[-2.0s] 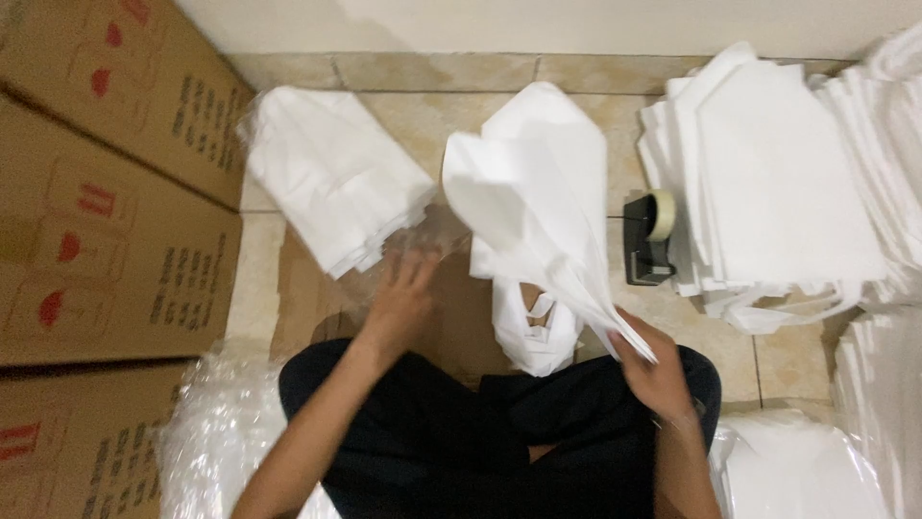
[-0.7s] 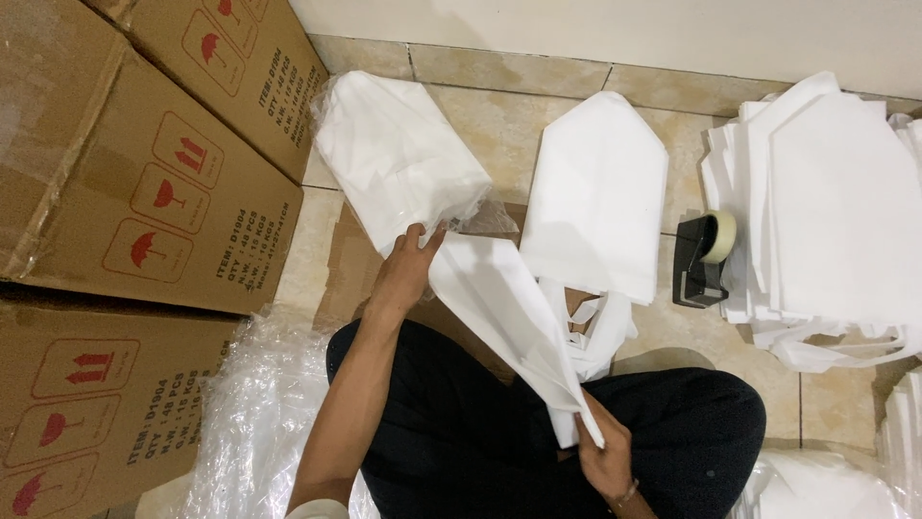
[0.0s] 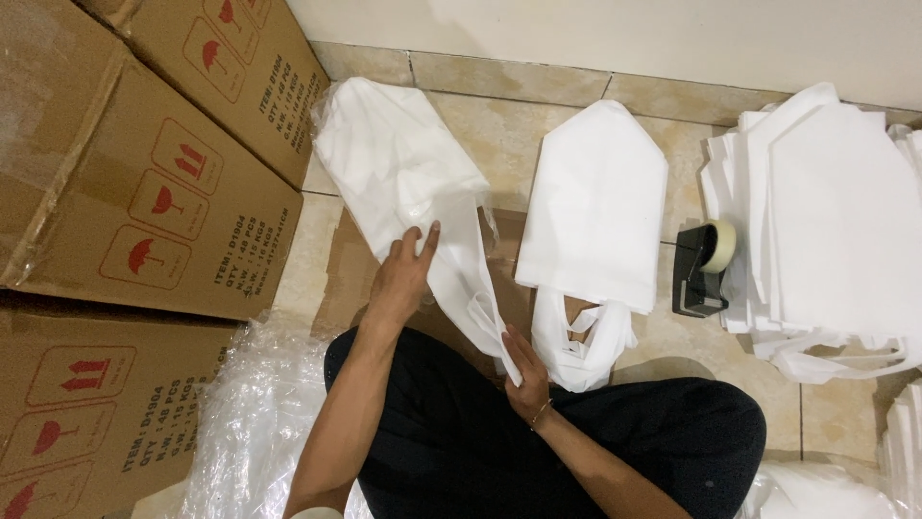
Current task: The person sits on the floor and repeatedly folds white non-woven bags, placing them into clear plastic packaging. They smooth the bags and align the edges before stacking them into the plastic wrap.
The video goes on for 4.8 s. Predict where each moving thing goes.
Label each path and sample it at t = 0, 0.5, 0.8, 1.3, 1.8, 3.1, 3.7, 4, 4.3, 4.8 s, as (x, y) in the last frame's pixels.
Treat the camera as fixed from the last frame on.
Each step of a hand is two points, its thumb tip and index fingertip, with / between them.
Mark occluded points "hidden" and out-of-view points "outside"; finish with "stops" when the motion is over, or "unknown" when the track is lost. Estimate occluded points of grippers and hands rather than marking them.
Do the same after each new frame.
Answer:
white non-woven bag: (458, 271) (431, 220) (436, 232) (433, 208) (430, 221) (394, 163) (406, 170) stops
clear plastic packaging bag: (403, 170) (402, 168) (404, 170) (404, 168) (399, 169) (400, 172) (411, 188) stops
left hand: (417, 283)/(437, 225) (417, 285)/(435, 233) (417, 282)/(433, 232) (422, 272)/(439, 234) (424, 272)/(440, 241) (435, 271)/(443, 260) (496, 305)/(503, 285) (563, 288)/(547, 265) (540, 276)/(522, 261) (542, 276)/(537, 263)
right hand: (510, 357)/(503, 332) (499, 291)/(496, 270) (504, 319)/(504, 299) (473, 293)/(503, 260) (476, 261)/(483, 270) (428, 211)/(435, 218) (607, 290)/(610, 276) (659, 294)/(670, 293) (641, 288)/(656, 286) (646, 286)/(660, 283)

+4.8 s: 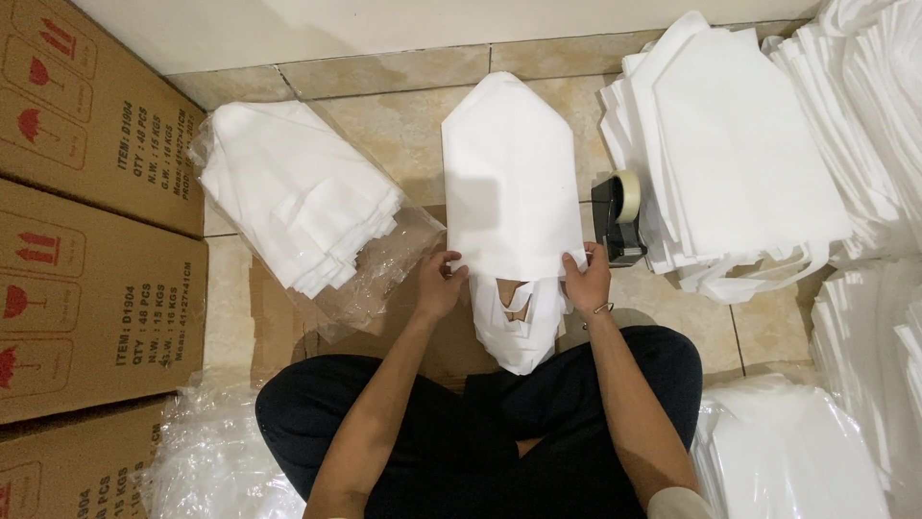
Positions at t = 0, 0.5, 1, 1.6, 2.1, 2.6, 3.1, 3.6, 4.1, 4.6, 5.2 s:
white non-woven bag: (511, 180) (513, 192) (559, 195) (515, 198) (508, 202) (510, 202) (487, 198) (503, 196) (479, 317) (421, 329) (435, 309)
clear plastic packaging bag: (311, 211) (311, 211) (311, 211) (311, 211) (311, 211) (311, 211) (311, 211) (311, 211) (302, 206) (292, 198) (290, 197)
left hand: (464, 271)/(458, 258) (516, 296)/(527, 270) (484, 258)/(461, 240) (472, 281)/(451, 252) (479, 279)/(450, 245) (489, 285)/(483, 249) (511, 322)/(502, 259) (503, 320)/(513, 285) (344, 313)/(346, 280) (323, 296)/(332, 255) (318, 307)/(318, 256)
right hand: (567, 255)/(581, 248) (526, 291)/(536, 244) (631, 245)/(611, 246) (569, 259)/(597, 261) (548, 272)/(566, 254) (540, 289)/(561, 250) (512, 311)/(513, 259) (537, 273)/(540, 261) (580, 387)/(579, 383) (515, 404)/(506, 382) (524, 389)/(521, 375)

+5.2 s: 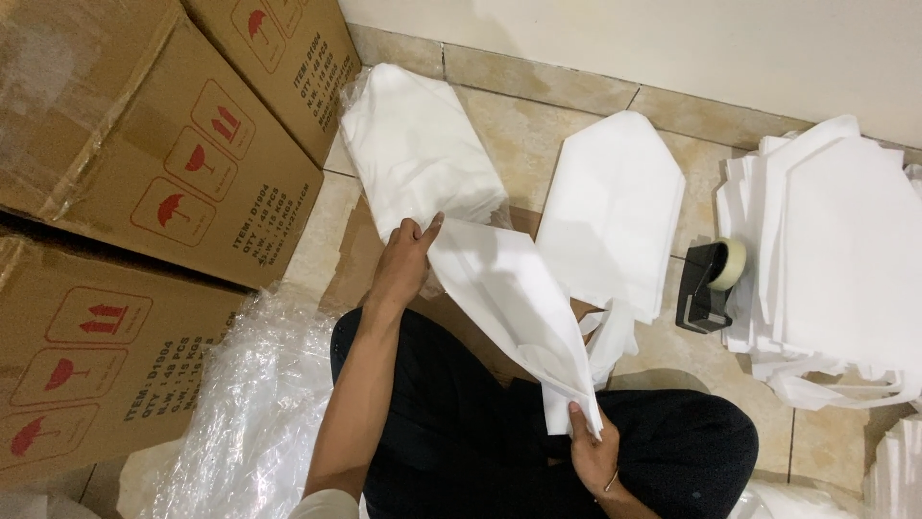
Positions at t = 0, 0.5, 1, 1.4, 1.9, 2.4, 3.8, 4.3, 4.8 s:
white non-woven bag: (516, 303) (480, 277) (463, 243) (478, 269) (481, 267) (484, 288) (440, 178) (425, 156) (425, 155)
left hand: (420, 261)/(441, 215) (422, 264)/(443, 224) (427, 281)/(444, 229) (432, 261)/(439, 228) (426, 257)/(429, 235) (416, 256)/(431, 228) (452, 253)/(463, 230) (460, 243)/(464, 229) (466, 248)/(470, 240)
right hand: (575, 407)/(573, 394) (525, 383)/(520, 360) (506, 335)/(511, 312) (479, 368)/(511, 326) (559, 341)/(528, 328) (570, 344)/(548, 328) (464, 234)/(465, 231) (442, 224)/(434, 216) (438, 203)/(441, 209)

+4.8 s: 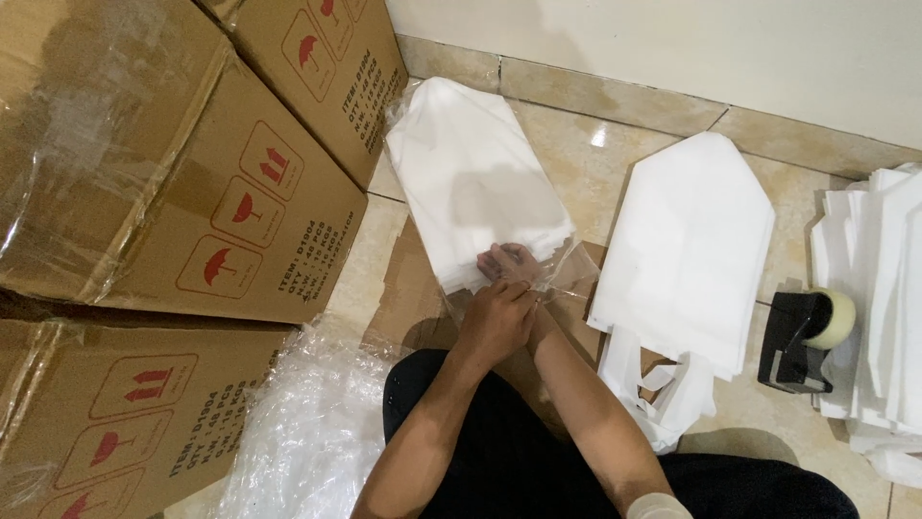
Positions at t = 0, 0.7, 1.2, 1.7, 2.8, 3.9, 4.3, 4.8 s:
white non-woven bag: (686, 252) (686, 252) (690, 249) (697, 252) (691, 250) (699, 253) (696, 253) (720, 257)
left hand: (534, 308)/(539, 297) (620, 383)/(626, 345) (619, 328)/(607, 311) (635, 319)/(636, 312) (609, 310)/(601, 310) (630, 322)/(610, 296) (624, 323)/(612, 297) (683, 350)/(645, 308)
right hand: (496, 242)/(498, 248) (738, 357)/(745, 351) (723, 353)/(743, 346) (700, 354)/(718, 341) (707, 348)/(725, 333) (739, 341)/(740, 341) (751, 341)/(762, 337) (737, 350)/(756, 335)

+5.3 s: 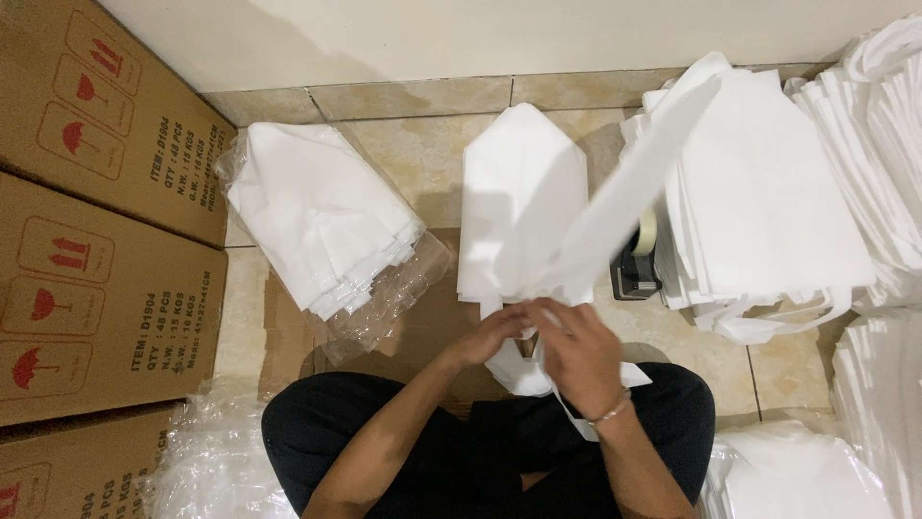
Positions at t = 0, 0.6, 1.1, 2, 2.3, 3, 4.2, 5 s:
white non-woven bag: (619, 209) (529, 234) (519, 230) (517, 230) (521, 234) (502, 223) (468, 253) (433, 345)
clear plastic packaging bag: (333, 231) (333, 231) (333, 231) (333, 231) (333, 231) (333, 231) (333, 231) (320, 217)
left hand: (533, 316)/(543, 306) (485, 296)/(483, 283) (477, 289)/(477, 281) (480, 293)/(478, 281) (484, 292)/(483, 277) (504, 300)/(483, 277) (397, 359)/(405, 333) (344, 311)/(346, 271)
right hand: (549, 331)/(524, 307) (536, 356)/(532, 311) (572, 321)/(566, 281) (566, 300)/(584, 274) (562, 302)/(599, 271) (533, 301)/(551, 282) (548, 356)/(543, 334) (529, 449)/(513, 424)

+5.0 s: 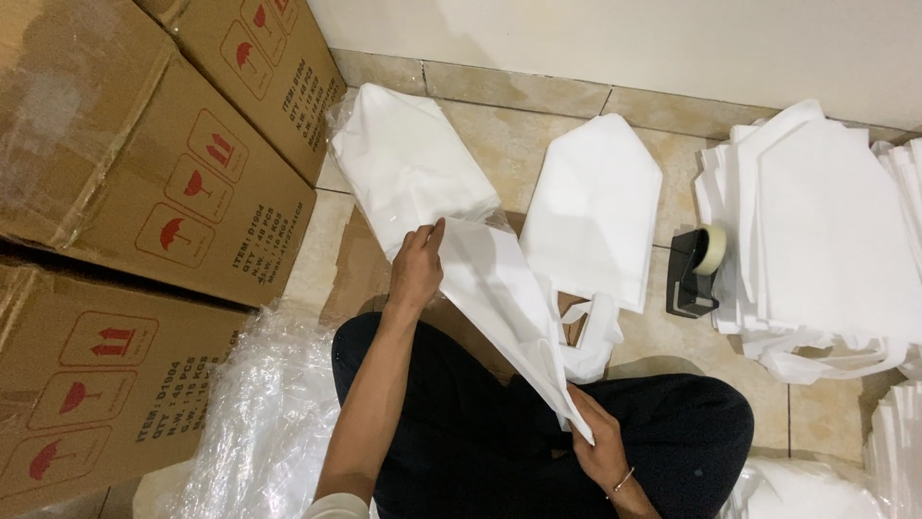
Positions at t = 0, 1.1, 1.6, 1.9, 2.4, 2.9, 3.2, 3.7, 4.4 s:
white non-woven bag: (501, 303) (455, 234) (457, 238) (476, 263) (481, 271) (458, 230) (426, 175) (417, 173) (413, 166)
left hand: (429, 255)/(441, 218) (439, 247)/(448, 238) (436, 243)/(444, 232) (435, 242)/(443, 231) (438, 245)/(446, 236) (444, 249)/(454, 238) (443, 245)/(451, 234) (452, 248)/(455, 237) (460, 251)/(463, 251)
right hand: (573, 415)/(563, 388) (504, 329)/(503, 302) (500, 333)/(508, 302) (557, 318)/(523, 308) (509, 326)/(505, 320) (482, 272)/(481, 266) (456, 227)/(451, 232) (456, 250)/(455, 253) (436, 209)/(443, 220)

